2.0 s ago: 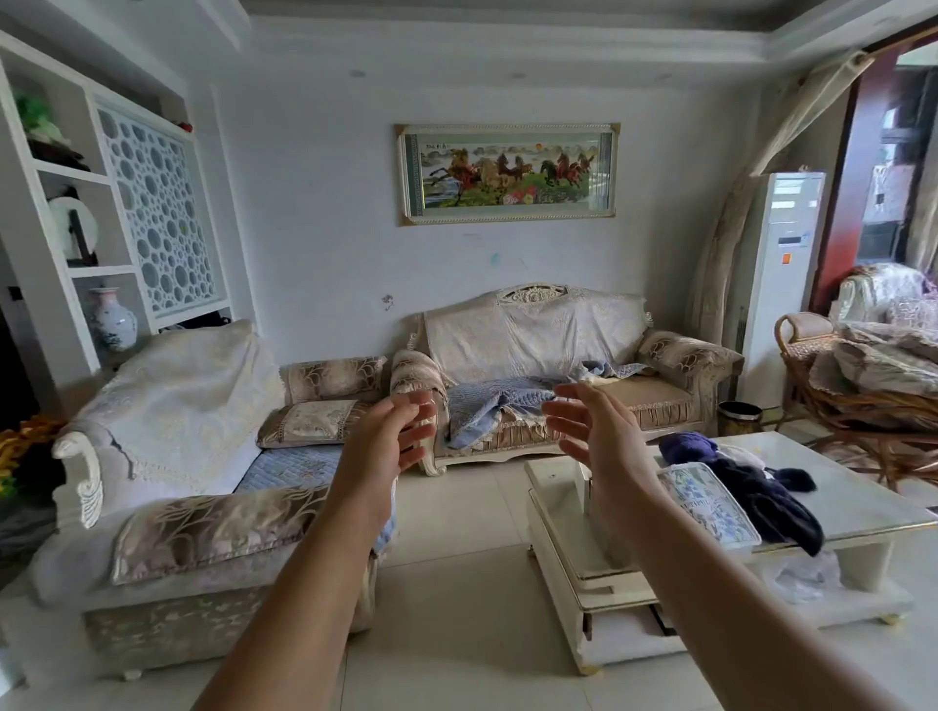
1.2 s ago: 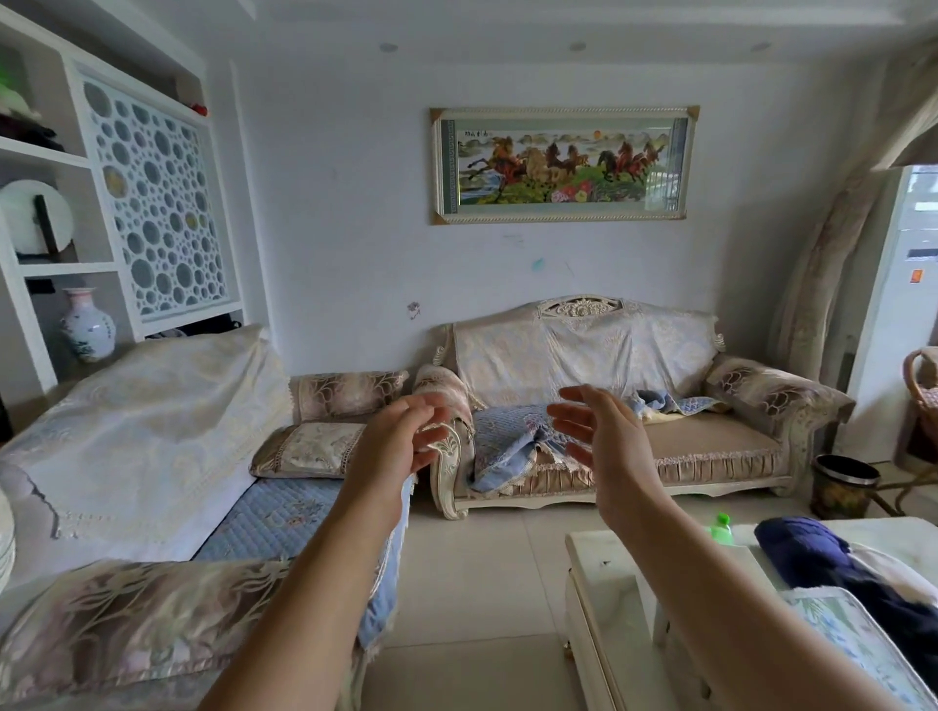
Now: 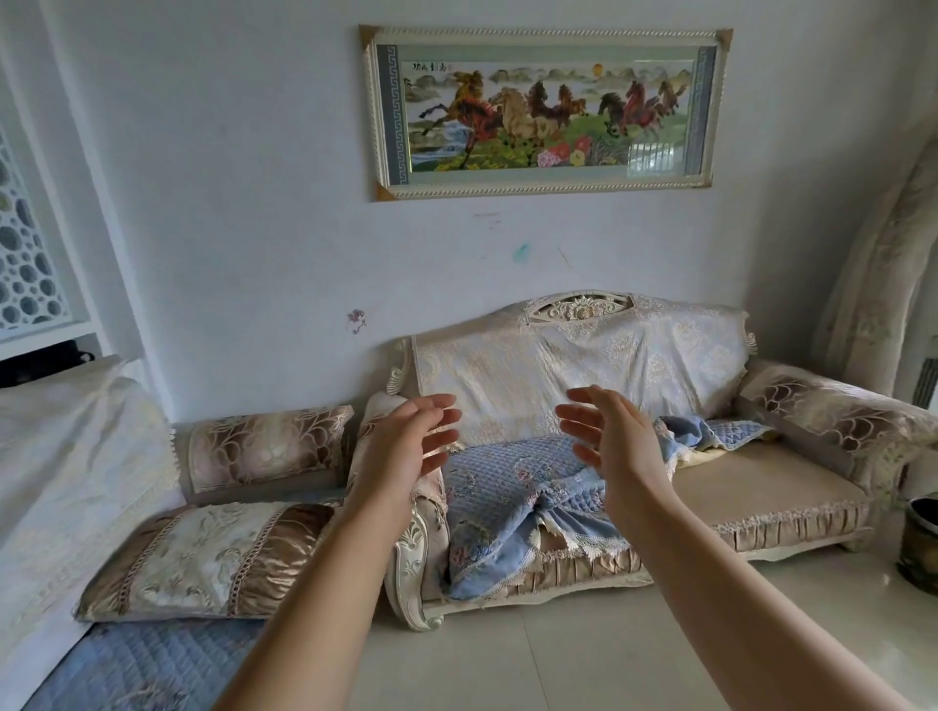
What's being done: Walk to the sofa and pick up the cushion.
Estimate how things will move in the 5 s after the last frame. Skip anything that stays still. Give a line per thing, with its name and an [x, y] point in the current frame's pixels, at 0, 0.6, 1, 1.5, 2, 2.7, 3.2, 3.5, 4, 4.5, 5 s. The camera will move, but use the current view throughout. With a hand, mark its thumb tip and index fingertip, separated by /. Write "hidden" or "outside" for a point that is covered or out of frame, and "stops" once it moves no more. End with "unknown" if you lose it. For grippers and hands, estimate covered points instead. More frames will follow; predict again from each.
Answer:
blue quilted floral seat cushion: [531, 488] [531, 488] [531, 488] [531, 488] [531, 488] [531, 488] [531, 488] [531, 488] [531, 488] [691, 407] [692, 425]
left hand: [438, 409]/[458, 400] [470, 328]/[481, 323] [521, 323]/[531, 320] [568, 318]/[577, 314] [602, 302]/[609, 299] [703, 310]/[711, 307] [711, 335]/[717, 331] [711, 349]/[717, 345] [721, 355]/[726, 353] [726, 399]/[724, 401] [730, 432]/[717, 431]
right hand: [593, 391]/[564, 391] [549, 327]/[533, 327] [588, 320]/[575, 321] [624, 316]/[613, 317] [649, 304]/[639, 305] [749, 309]/[740, 307] [748, 333]/[741, 332] [744, 345]/[737, 344] [750, 352]/[745, 352] [760, 406]/[758, 409] [756, 428]/[750, 427]

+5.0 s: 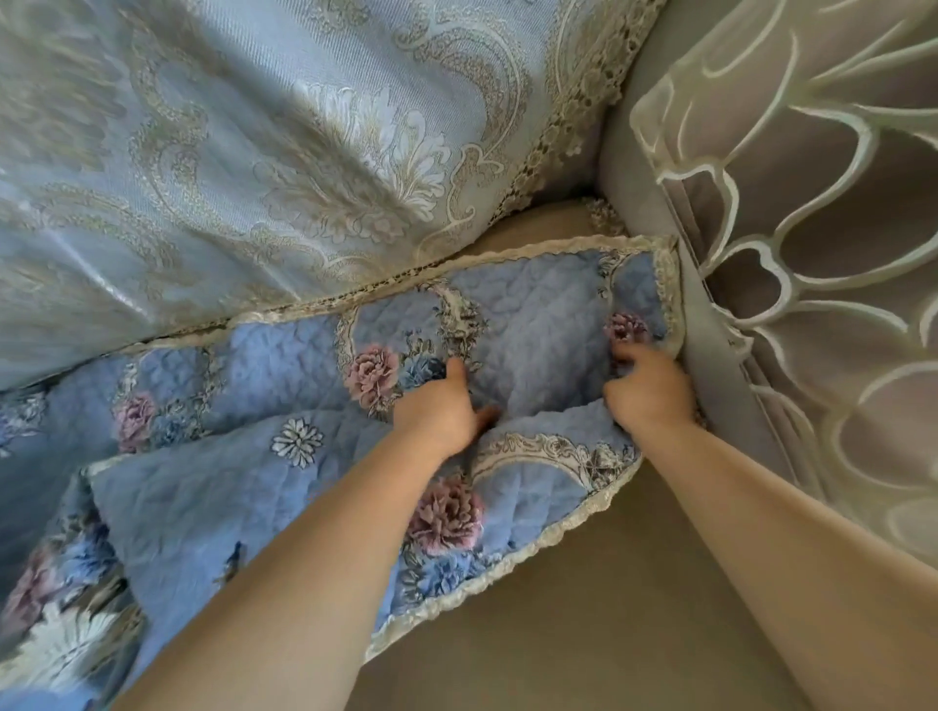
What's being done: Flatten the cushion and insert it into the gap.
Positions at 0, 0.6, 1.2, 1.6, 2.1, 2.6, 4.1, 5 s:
blue quilted floral seat cushion: [271, 462] [333, 417] [288, 416] [195, 472] [195, 472] [194, 487] [362, 630] outside
left hand: [493, 400]/[459, 365] [522, 297]/[524, 295] [487, 321]/[487, 288] [237, 487]/[254, 463] outside outside outside outside
right hand: [614, 378]/[603, 341] [657, 175]/[654, 99] [543, 314]/[542, 267] [436, 467]/[402, 461] outside outside outside/[792, 676] outside/[557, 697]

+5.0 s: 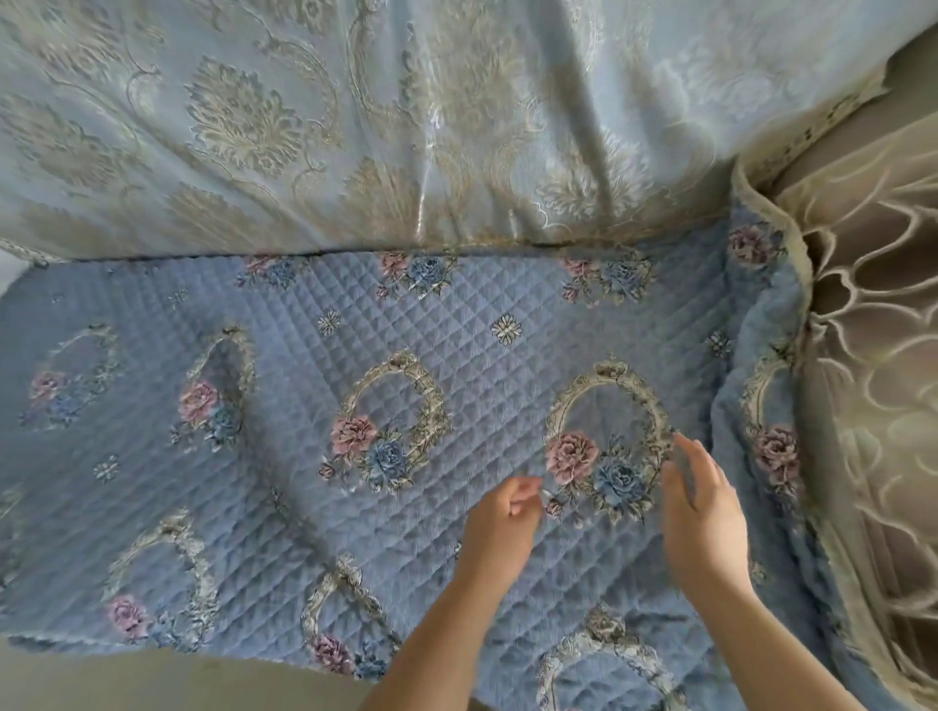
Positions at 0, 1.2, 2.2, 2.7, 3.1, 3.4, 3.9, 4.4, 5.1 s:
blue quilted floral seat cushion: [388, 462] [513, 352] [499, 332] [478, 334] [491, 346] [535, 323] [623, 348] [637, 339] [634, 352]
left hand: [540, 495]/[551, 476] [522, 261]/[499, 251] [499, 247]/[491, 261] [442, 246]/[431, 263] [453, 253]/[433, 264] [596, 250]/[588, 251] [695, 254]/[689, 247] [725, 264]/[733, 238] [737, 270]/[730, 271]
right hand: [667, 459]/[671, 427] [602, 259]/[616, 251] [607, 244]/[612, 248] [641, 248]/[654, 255] [641, 247]/[648, 247] [674, 259]/[689, 270] [694, 242]/[692, 248] [705, 279]/[740, 275] [723, 286]/[739, 279]

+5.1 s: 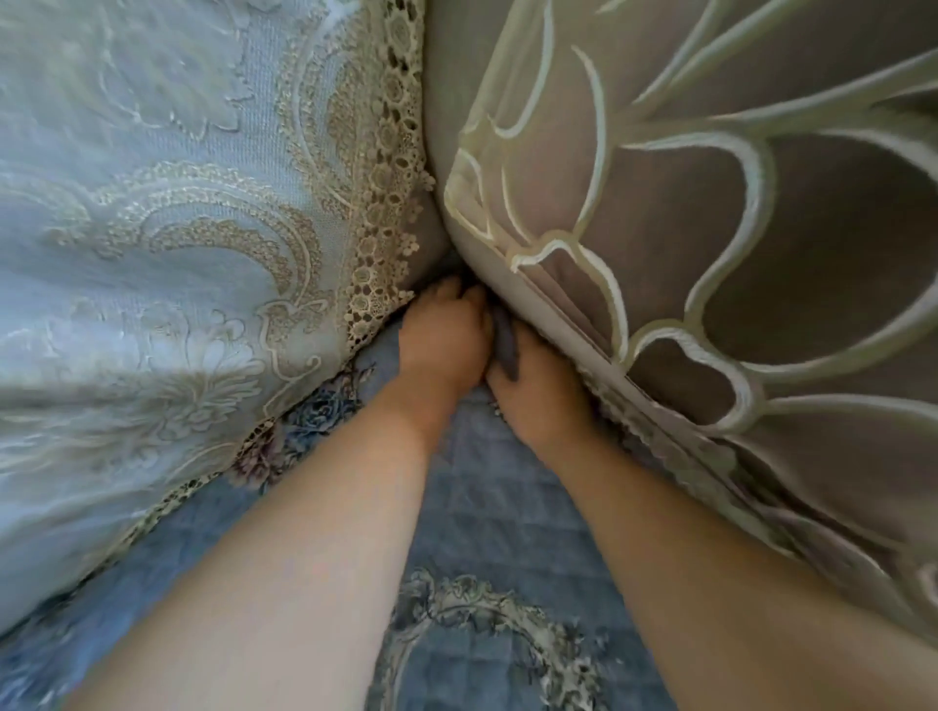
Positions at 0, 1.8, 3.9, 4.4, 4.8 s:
blue quilted floral seat cushion: [462, 564] hidden [412, 598] [321, 695] outside

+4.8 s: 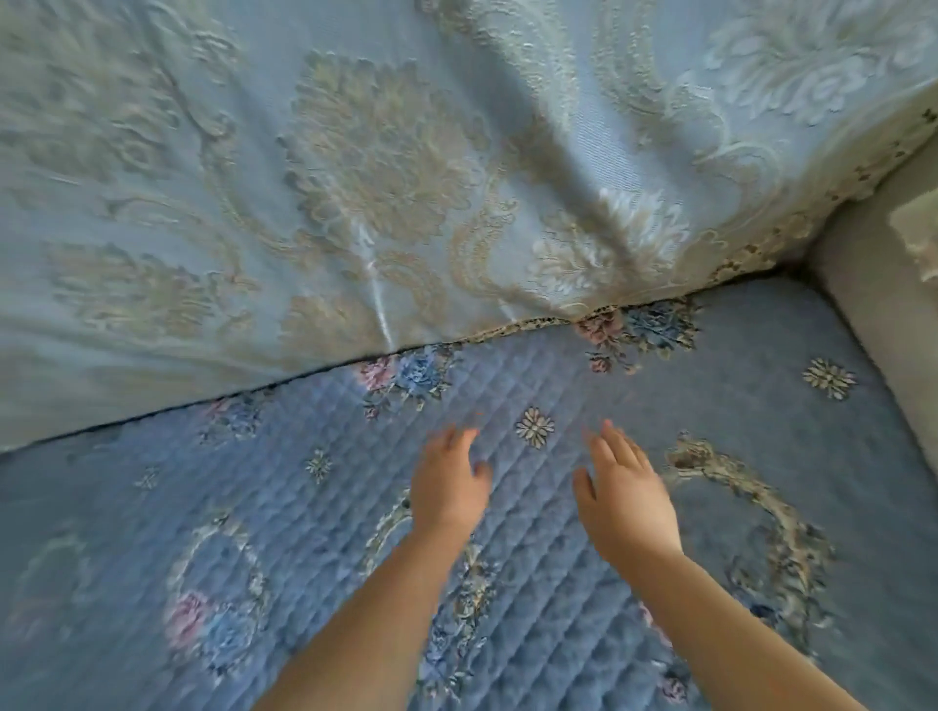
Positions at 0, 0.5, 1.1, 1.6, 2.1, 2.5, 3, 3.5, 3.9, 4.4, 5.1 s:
blue quilted floral seat cushion: [374, 535] [374, 535] [347, 504] [361, 492] [346, 515] [311, 547] [207, 639] [247, 668] [268, 648] [268, 648] [435, 629]
left hand: [470, 459]/[461, 428] [287, 415]/[273, 391] [310, 397]/[308, 398] [321, 372]/[323, 390] [279, 397]/[278, 394] [254, 449]/[258, 425] [168, 682]/[176, 633] [147, 704]/[138, 664] outside/[176, 671] outside/[229, 694] [444, 528]/[426, 484]
right hand: [573, 457]/[580, 414] [360, 382]/[374, 355] [330, 401]/[364, 375] [350, 368]/[380, 379] [366, 369]/[405, 366] [353, 389]/[376, 367] [203, 635]/[231, 589] [262, 664]/[282, 613] [258, 707]/[271, 652] outside/[280, 697] [549, 531]/[562, 479]

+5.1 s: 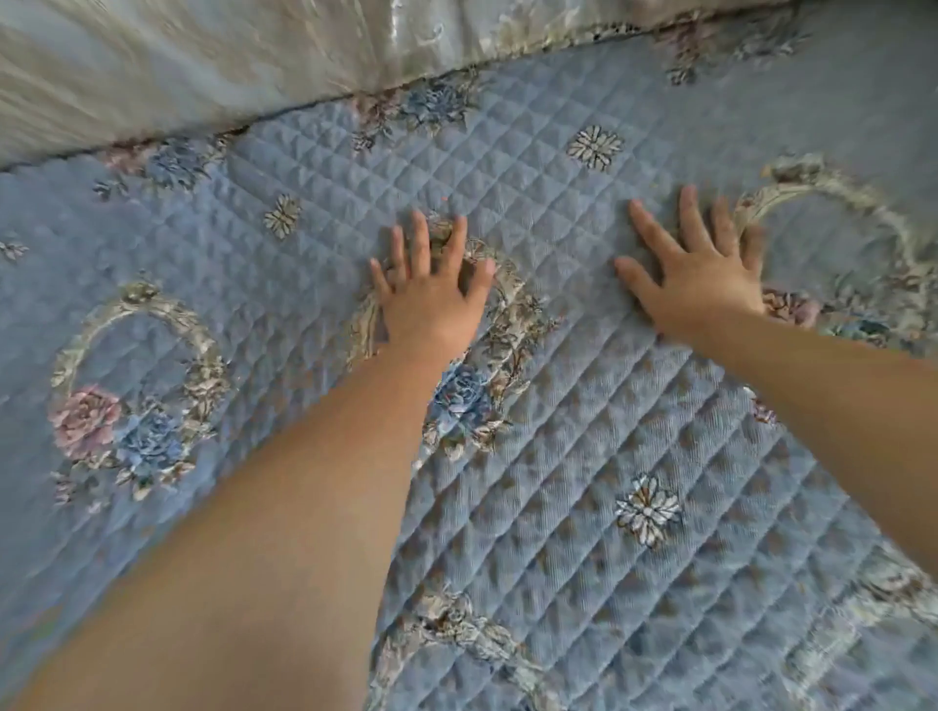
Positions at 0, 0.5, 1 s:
blue quilted floral seat cushion: [440, 425] [391, 413] [449, 425]
left hand: [484, 261]/[456, 215] [540, 389]/[519, 334] [478, 487]/[446, 429]
right hand: [628, 257]/[646, 200] [618, 371]/[635, 308] [740, 475]/[763, 409]

